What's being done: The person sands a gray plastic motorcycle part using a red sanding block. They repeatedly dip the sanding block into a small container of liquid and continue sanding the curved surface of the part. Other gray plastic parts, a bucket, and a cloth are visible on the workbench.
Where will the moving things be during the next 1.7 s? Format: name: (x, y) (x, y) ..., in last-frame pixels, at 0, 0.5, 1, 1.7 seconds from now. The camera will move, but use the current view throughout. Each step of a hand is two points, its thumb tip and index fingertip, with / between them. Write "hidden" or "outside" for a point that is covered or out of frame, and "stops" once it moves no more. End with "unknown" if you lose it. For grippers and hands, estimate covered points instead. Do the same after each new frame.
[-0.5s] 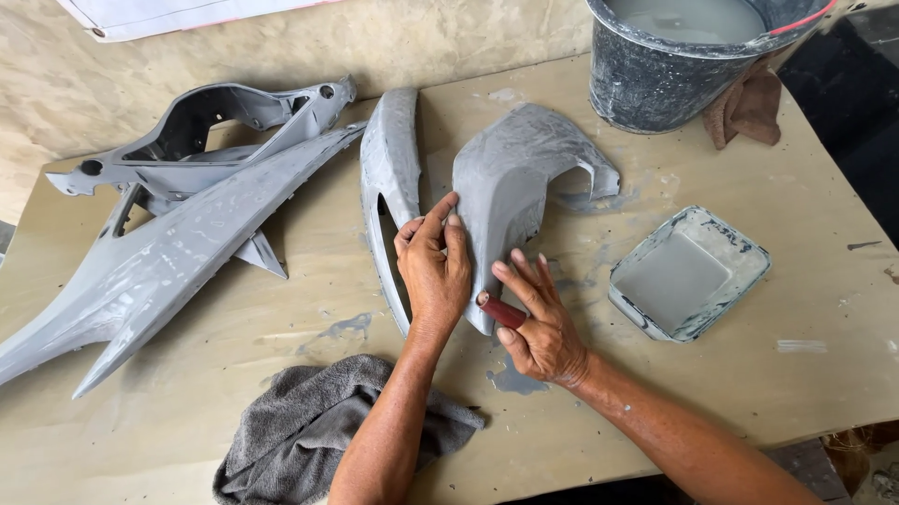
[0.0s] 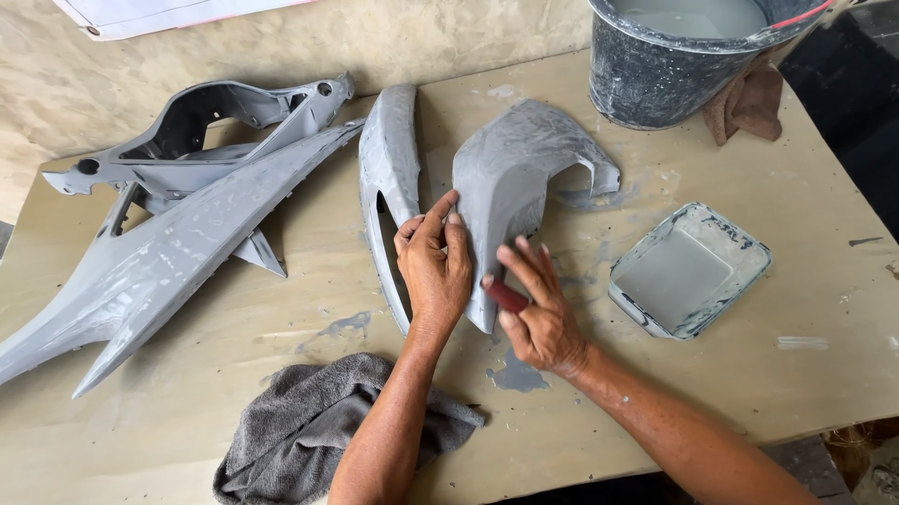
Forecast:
red sanding block: (504, 295) (506, 282) (662, 239) hidden
left hand: (452, 220)/(458, 196) (450, 220)/(454, 196) (472, 242)/(472, 207) (665, 311)/(660, 311)
right hand: (503, 311)/(481, 279) (504, 301)/(481, 264) (663, 260)/(659, 262) (702, 291)/(695, 292)

